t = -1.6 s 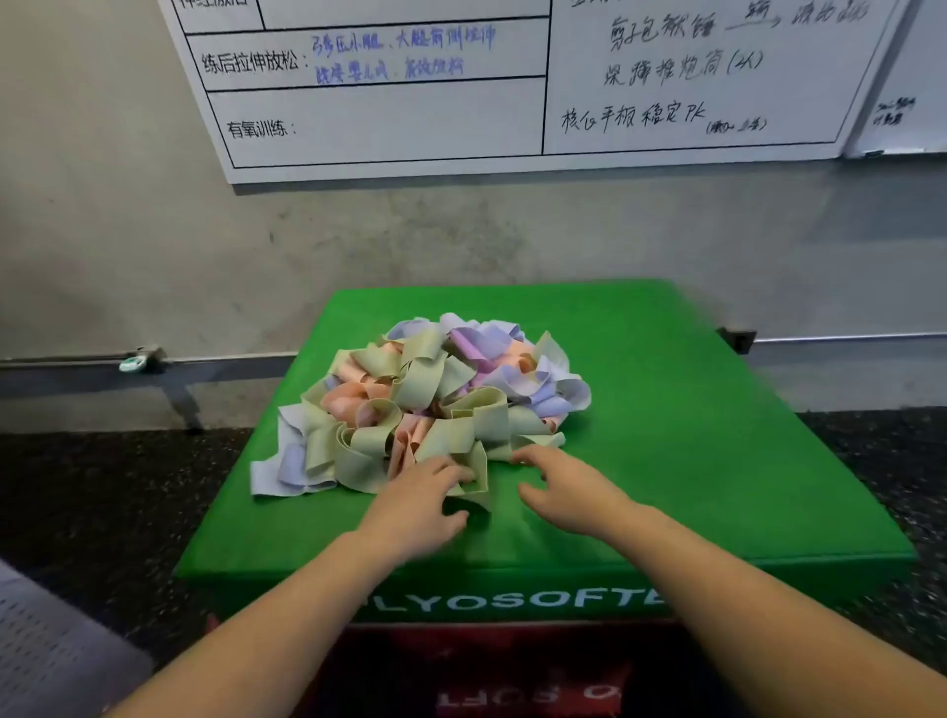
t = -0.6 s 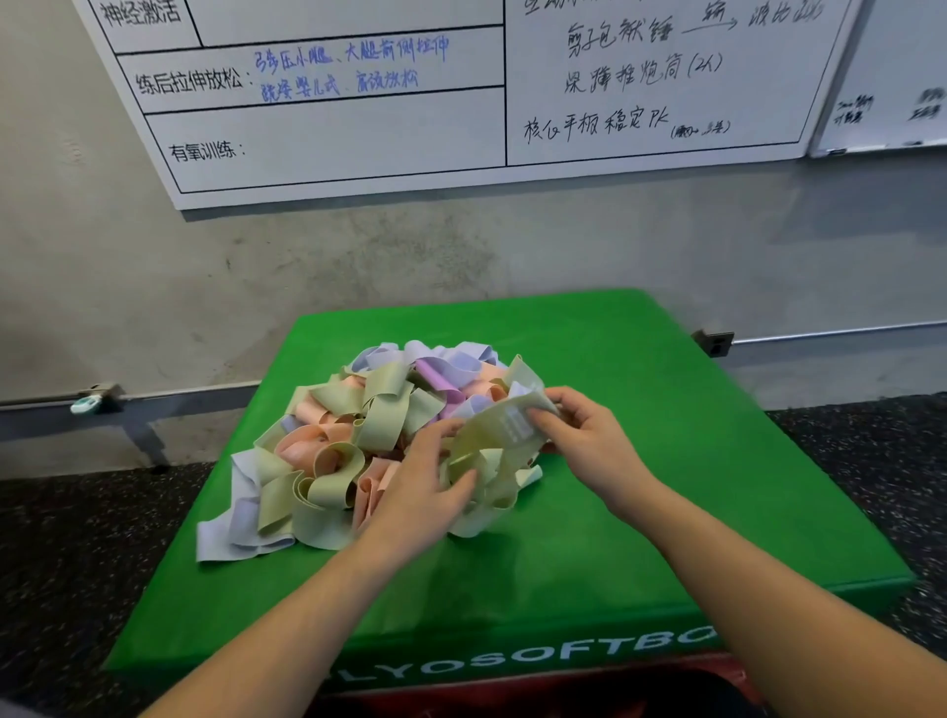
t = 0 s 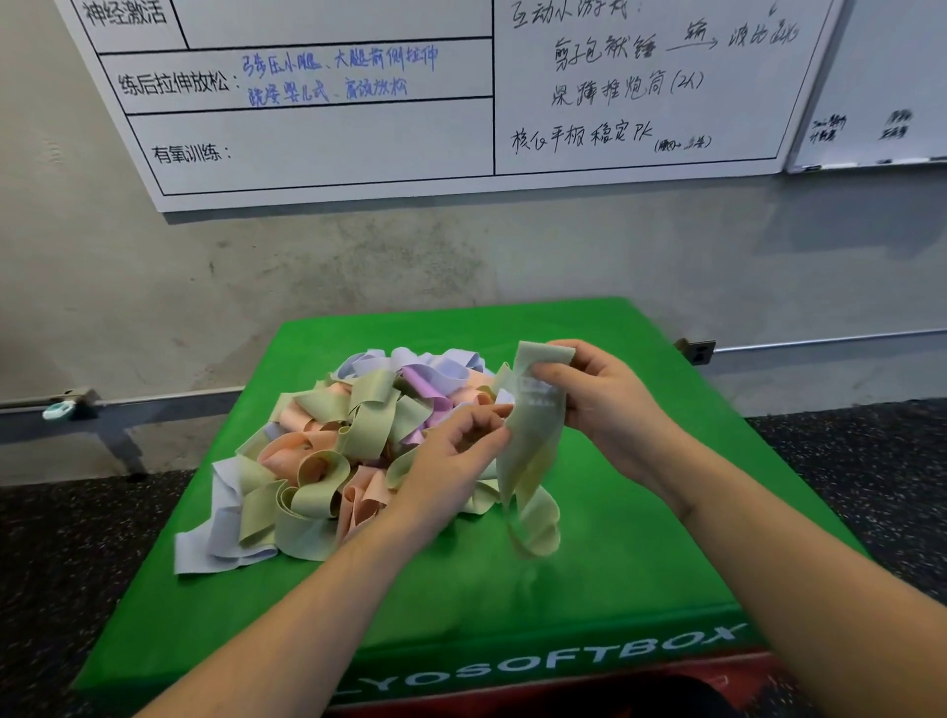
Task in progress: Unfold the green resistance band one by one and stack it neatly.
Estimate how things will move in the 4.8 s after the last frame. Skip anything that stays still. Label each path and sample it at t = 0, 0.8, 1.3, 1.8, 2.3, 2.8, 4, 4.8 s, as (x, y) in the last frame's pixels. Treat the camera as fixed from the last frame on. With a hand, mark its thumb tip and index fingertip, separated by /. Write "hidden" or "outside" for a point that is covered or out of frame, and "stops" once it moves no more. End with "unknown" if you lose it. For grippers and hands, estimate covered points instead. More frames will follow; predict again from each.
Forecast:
green resistance band: (533, 437) (476, 490) (450, 535) (470, 515) (475, 504) (475, 512) (583, 457) (638, 480)
left hand: (509, 429)/(509, 438) (443, 420)/(458, 416) (376, 443)/(380, 440) (386, 457)/(396, 459) (396, 474)/(398, 474) (385, 472)/(384, 468) (548, 392)/(532, 374) (601, 419)/(596, 408)
right hand: (533, 372)/(527, 364) (495, 550)/(495, 514) (510, 612)/(515, 574) (517, 524)/(545, 518) (547, 508)/(534, 495) (562, 554)/(561, 545) (651, 554)/(644, 528) (687, 567)/(665, 553)

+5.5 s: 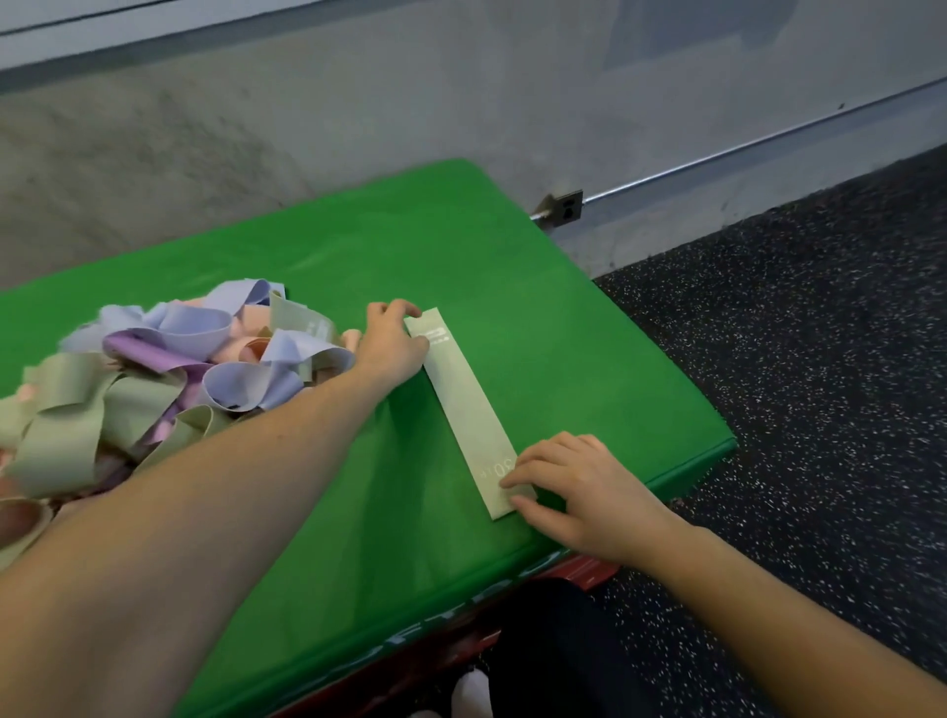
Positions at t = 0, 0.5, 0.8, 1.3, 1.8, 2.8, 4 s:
green resistance band: (469, 412) (419, 419) stops
green resistance band: (140, 519) (140, 519) (140, 519) (158, 513) (159, 538) (144, 588) outside
left hand: (420, 337)/(418, 310) (289, 419)/(287, 394) (113, 564)/(123, 545) (153, 580)/(152, 541) (291, 507)/(248, 418) (195, 515)/(229, 472) (191, 554)/(170, 571)
right hand: (512, 498)/(497, 486) (441, 508)/(423, 486) (367, 525)/(350, 493) (259, 485)/(267, 446) (291, 474)/(267, 478) (257, 470)/(260, 470) (207, 574)/(285, 578)

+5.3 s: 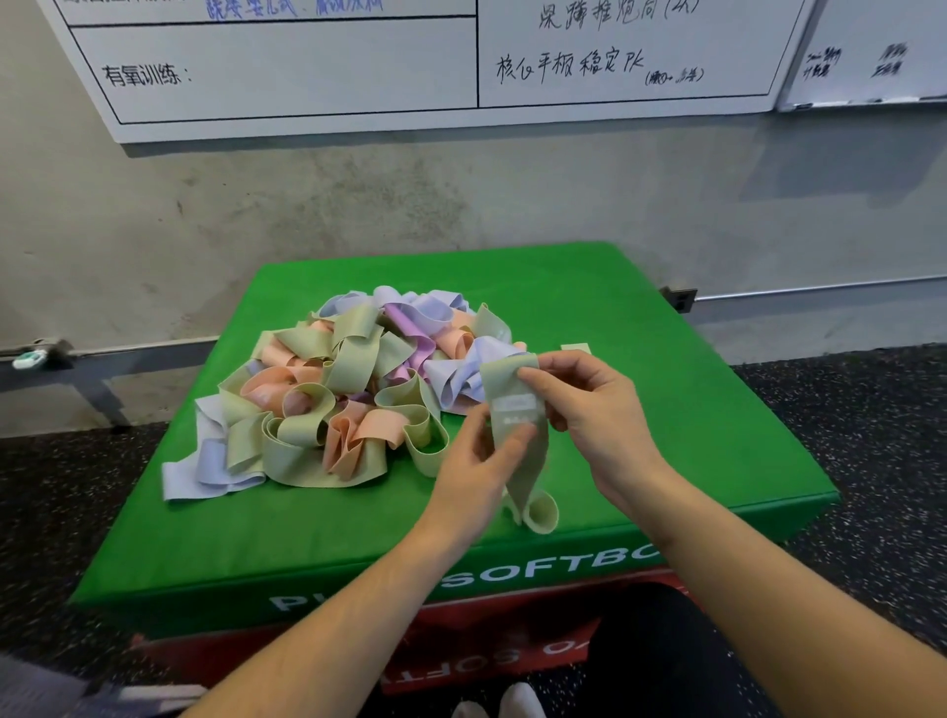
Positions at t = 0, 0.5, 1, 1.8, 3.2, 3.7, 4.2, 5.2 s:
green resistance band: (518, 437) (511, 464) (485, 459) (497, 456) (493, 433) (551, 413) (613, 392) (603, 421)
left hand: (536, 419)/(531, 405) (499, 404)/(511, 396) (444, 406)/(443, 394) (446, 420)/(443, 413) (440, 368)/(427, 355) (509, 335)/(504, 328) (575, 329)/(567, 315) (568, 351)/(572, 337)
right hand: (521, 376)/(527, 371) (523, 458)/(526, 447) (532, 517)/(543, 496) (594, 453)/(599, 461) (580, 487)/(568, 459) (628, 476)/(613, 455) (673, 474)/(663, 455) (654, 491)/(642, 482)

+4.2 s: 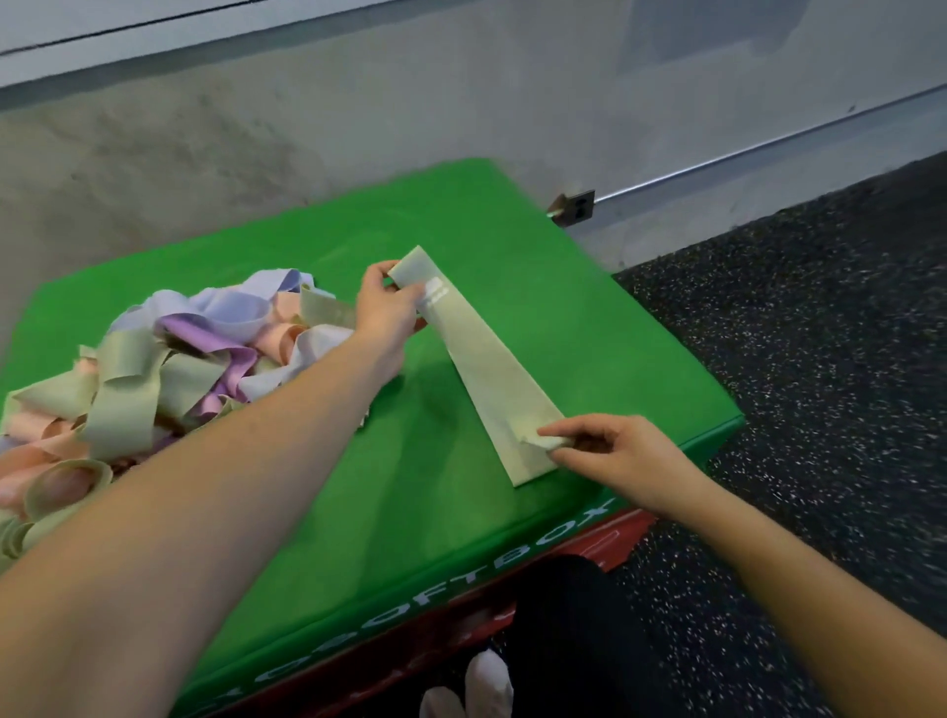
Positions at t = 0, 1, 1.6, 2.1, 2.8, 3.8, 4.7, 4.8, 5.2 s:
green resistance band: (481, 360) (484, 391) (488, 394) (492, 390) (470, 374) stops
green resistance band: hidden hidden hidden hidden (64, 428) (78, 413) (75, 433) (96, 452) (178, 461)
left hand: (421, 291)/(409, 273) (433, 313)/(434, 294) (437, 305)/(435, 292) (447, 323)/(451, 313) (216, 518)/(222, 514) (101, 524)/(121, 496) (152, 471)/(64, 424) (152, 473)/(82, 425) (180, 503)/(177, 461)
right hand: (553, 455)/(538, 436) (538, 477)/(526, 467) (537, 476)/(529, 467) (537, 463)/(527, 447) (391, 497)/(376, 492) (148, 456)/(113, 419) (145, 416)/(130, 402) (166, 409)/(128, 389) (190, 397)/(179, 396)

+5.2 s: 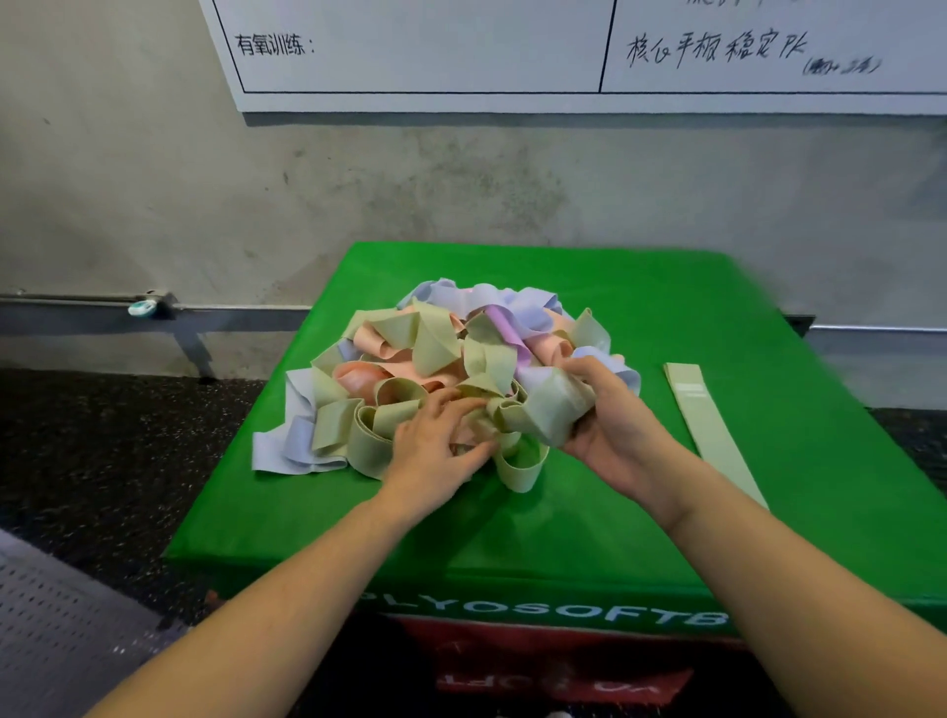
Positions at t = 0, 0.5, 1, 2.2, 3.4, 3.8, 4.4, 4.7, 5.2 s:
green resistance band: (547, 407) (605, 421) (606, 510) (665, 571) (642, 551) (638, 509) (682, 432) (704, 412) (724, 445)
left hand: (499, 438)/(487, 407) (532, 459)/(514, 455) (545, 493)/(557, 466) (609, 578)/(592, 535) (642, 513)/(660, 494) (613, 425)/(627, 402) (656, 340)/(640, 333) (679, 342)/(665, 318) (684, 379)/(686, 357)
right hand: (558, 366)/(540, 362) (660, 401)/(643, 381) (634, 557)/(624, 509) (684, 514)/(673, 499) (676, 468)/(693, 470) (665, 500)/(654, 502) (715, 511)/(738, 475) (759, 507)/(751, 494) (779, 539)/(756, 512)

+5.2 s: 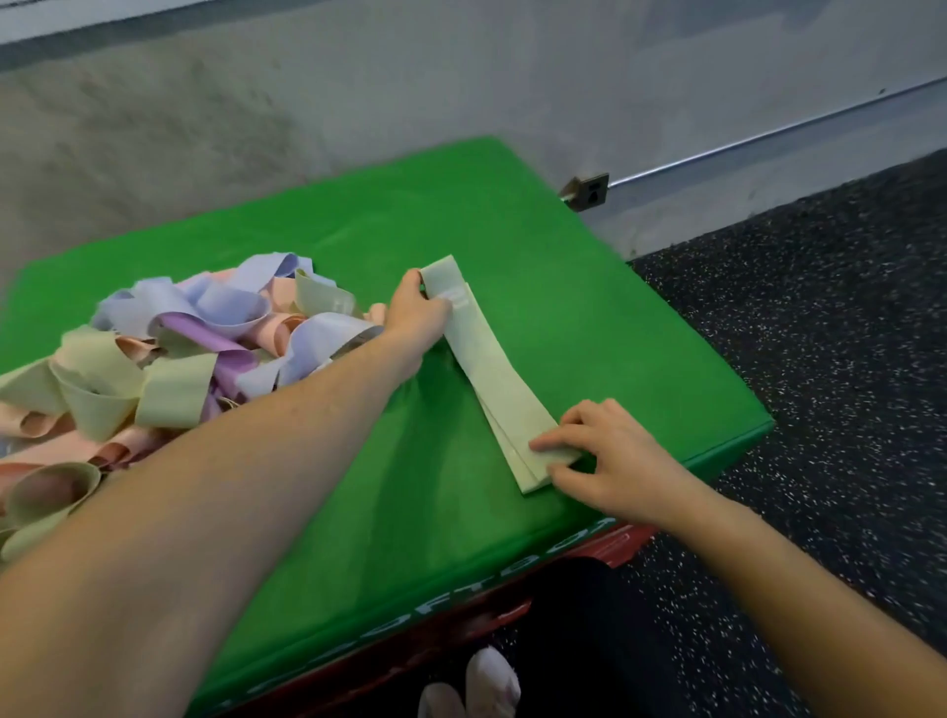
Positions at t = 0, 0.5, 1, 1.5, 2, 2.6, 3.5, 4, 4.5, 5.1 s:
green resistance band: (491, 373) (496, 378) (497, 386) (500, 388) (465, 392) stops
green resistance band: (175, 391) (175, 391) (175, 391) (175, 391) (175, 391) (175, 391) (169, 407) (210, 482) (232, 514) (294, 515)
left hand: (446, 307)/(440, 282) (447, 309)/(442, 275) (440, 309)/(442, 279) (455, 306)/(457, 278) (330, 459)/(342, 440) (94, 565)/(106, 533) (157, 528)/(133, 483) (218, 528)/(140, 439) (241, 518)/(223, 427) (197, 504)/(210, 419)
right hand: (547, 465)/(527, 439) (541, 469)/(531, 459) (538, 488)/(528, 472) (541, 481)/(530, 463) (489, 443)/(472, 439) (186, 512)/(165, 513) (191, 468)/(221, 471) (218, 477)/(221, 449) (209, 517)/(236, 510) (302, 462)/(303, 437)

